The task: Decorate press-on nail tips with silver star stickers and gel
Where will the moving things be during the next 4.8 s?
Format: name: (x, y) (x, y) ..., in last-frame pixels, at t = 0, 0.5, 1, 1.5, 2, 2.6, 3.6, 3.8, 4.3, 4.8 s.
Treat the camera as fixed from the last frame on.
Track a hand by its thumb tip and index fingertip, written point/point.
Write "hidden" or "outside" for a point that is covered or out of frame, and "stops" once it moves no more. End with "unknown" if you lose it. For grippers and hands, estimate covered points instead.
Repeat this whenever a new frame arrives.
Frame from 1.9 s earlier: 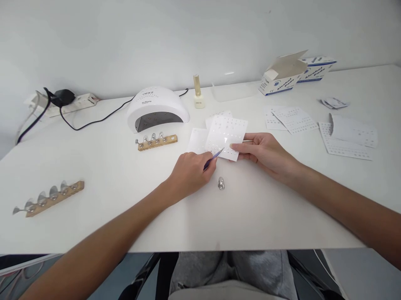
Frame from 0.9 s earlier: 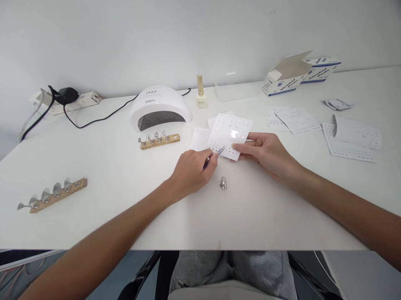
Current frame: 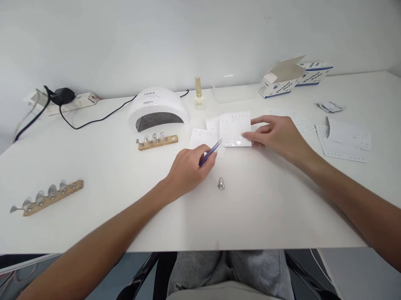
purple tweezers: (209, 153) (208, 148) (208, 148) (207, 142) (206, 144) (198, 153) (195, 153) (194, 153) (193, 154) (198, 145)
nail tip on silver stand: (221, 183) (221, 183) (222, 186) (228, 162) (233, 143) stops
left hand: (213, 154)/(210, 163) (209, 149)/(209, 153) (210, 148)/(211, 151) (208, 146)/(213, 148) (208, 145)/(211, 146) (208, 151)/(211, 153) (206, 149)/(210, 153) (205, 149)/(209, 154) (204, 150)/(207, 158) (203, 143)/(206, 144)
right hand: (243, 135)/(246, 129) (232, 186)/(224, 173) (220, 191)/(217, 183) (225, 168)/(224, 166) (233, 147)/(230, 146) stops

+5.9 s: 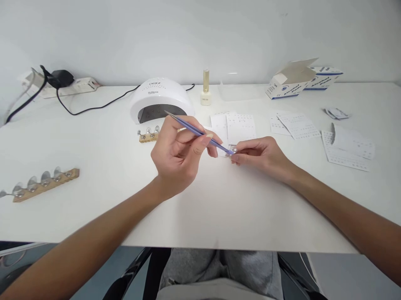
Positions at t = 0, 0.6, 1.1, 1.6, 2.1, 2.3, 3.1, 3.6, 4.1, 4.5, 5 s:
purple tweezers: (200, 133) (197, 132) (193, 128) (189, 129) (200, 138) (192, 132) (201, 143) (190, 133) (190, 129) (193, 128) (219, 212)
nail tip on silver stand: (232, 149) (234, 148) (238, 153) (235, 155) (234, 157) (235, 158) (235, 154) (236, 157) (236, 161) (236, 155) (235, 145)
left hand: (211, 138)/(204, 135) (209, 137)/(204, 136) (204, 133)/(196, 131) (201, 132)/(194, 130) (208, 143)/(207, 139) (204, 137)/(198, 133) (212, 148)/(212, 144) (202, 136)/(200, 133) (200, 133)/(194, 130) (198, 124)/(191, 122) (233, 218)/(230, 207)
right hand: (233, 158)/(232, 158) (235, 154)/(233, 154) (235, 157)/(233, 155) (233, 162)/(235, 155) (233, 164)/(234, 157) (233, 163)/(235, 157) (235, 165)/(234, 160) (234, 166)/(234, 163) (234, 167)/(234, 165) (235, 164)/(236, 157) (233, 147)/(233, 144)

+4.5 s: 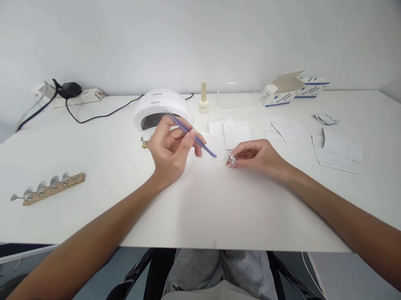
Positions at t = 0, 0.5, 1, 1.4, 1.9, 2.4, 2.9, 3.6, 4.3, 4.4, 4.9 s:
purple tweezers: (192, 135) (218, 210) (214, 217) (215, 217) (120, 99) (104, 129) (117, 129) (118, 136) stops
nail tip on silver stand: (232, 158) (231, 149) (173, 134) (174, 135) (172, 136) (185, 145) (232, 179) stops
wooden nail stand holder: (145, 144) (145, 144) (145, 144) (145, 144) (151, 142) (162, 154) (212, 188) (213, 184) stops
cream gel polish bottle: (204, 107) (204, 107) (204, 107) (204, 107) (204, 107) (204, 107) (204, 107) (204, 107) (187, 127) (189, 127) (190, 134)
gold polish cap with brush: (204, 92) (204, 92) (204, 92) (204, 92) (204, 92) (204, 92) (204, 92) (204, 92) (185, 109) (188, 110) (190, 122)
left hand: (197, 131)/(191, 129) (228, 214)/(226, 205) (222, 229)/(221, 216) (223, 225)/(222, 214) (125, 77)/(140, 82) (116, 122)/(108, 121) (124, 126)/(116, 125) (180, 124)/(185, 125) (192, 128)/(190, 125) (192, 130)/(188, 133) (195, 135)/(187, 138)
right hand: (231, 167)/(233, 160) (230, 151)/(230, 149) (173, 136)/(176, 134) (172, 140)/(176, 138) (171, 143)/(175, 140) (182, 154)/(188, 151) (231, 192)/(228, 180) (201, 77)/(203, 71) (182, 116)/(184, 116) (183, 120)/(188, 120) (183, 116)/(197, 117)

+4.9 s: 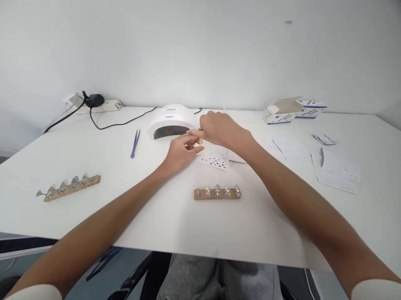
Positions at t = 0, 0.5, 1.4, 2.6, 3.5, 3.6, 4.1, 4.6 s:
gold polish cap with brush: (199, 136) (198, 137) (195, 130) (187, 124) (204, 140) stops
left hand: (203, 147)/(195, 149) (200, 149)/(193, 151) (198, 141)/(190, 145) (197, 137)/(194, 141) (206, 152)/(203, 153) stops
right hand: (194, 130)/(207, 132) (194, 135)/(207, 128) (187, 121)/(192, 125) (204, 125)/(209, 129) (195, 137)/(214, 134) (198, 138)/(213, 137) (206, 145)/(204, 145) unknown

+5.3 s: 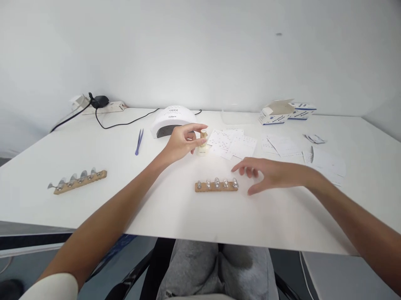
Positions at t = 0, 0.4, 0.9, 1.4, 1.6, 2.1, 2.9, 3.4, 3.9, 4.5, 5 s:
nail tip on silver stand: (235, 183) (234, 182) (233, 183) (233, 183) (233, 183) (233, 183) (233, 183) (218, 178) stops
wooden nail stand holder: (216, 187) (216, 186) (215, 186) (215, 186) (215, 186) (215, 186) (215, 186) (201, 185) stops
gold polish cap with brush: (204, 137) (203, 137) (204, 140) (203, 140) (202, 136) (198, 132) (190, 125) (210, 143) (220, 157) (214, 151) (218, 158)
left hand: (207, 140)/(207, 128) (208, 136)/(206, 134) (210, 141)/(210, 139) (211, 143)/(204, 140) (211, 137)/(200, 136) (206, 130)/(197, 131) (194, 116)/(188, 125) (217, 140)/(214, 138) (228, 157)/(224, 152) (222, 150)/(220, 147) (226, 159)/(223, 154)
right hand: (251, 190)/(236, 172) (236, 191)/(233, 180) (232, 170)/(225, 165) (202, 157)/(207, 152) (202, 157)/(209, 152) (202, 157)/(209, 152) (237, 192)/(229, 176) (217, 186)/(218, 178) (219, 186)/(221, 180) stops

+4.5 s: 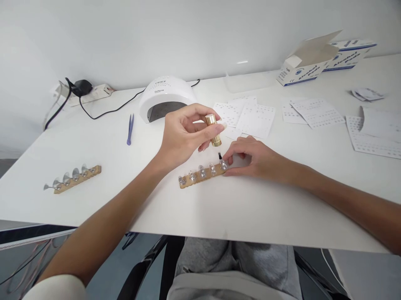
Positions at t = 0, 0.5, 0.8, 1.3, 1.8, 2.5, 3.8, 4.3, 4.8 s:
gold polish cap with brush: (214, 130) (220, 140) (214, 133) (219, 144) (209, 134) (213, 137) (216, 138) (218, 143) (212, 133)
left hand: (224, 128)/(221, 124) (231, 140)/(227, 133) (226, 134)/(219, 128) (234, 152)/(226, 142) (222, 132)/(215, 131) (228, 137)/(221, 133) (229, 140)/(224, 134) (229, 141)/(224, 135) (224, 133)/(219, 129)

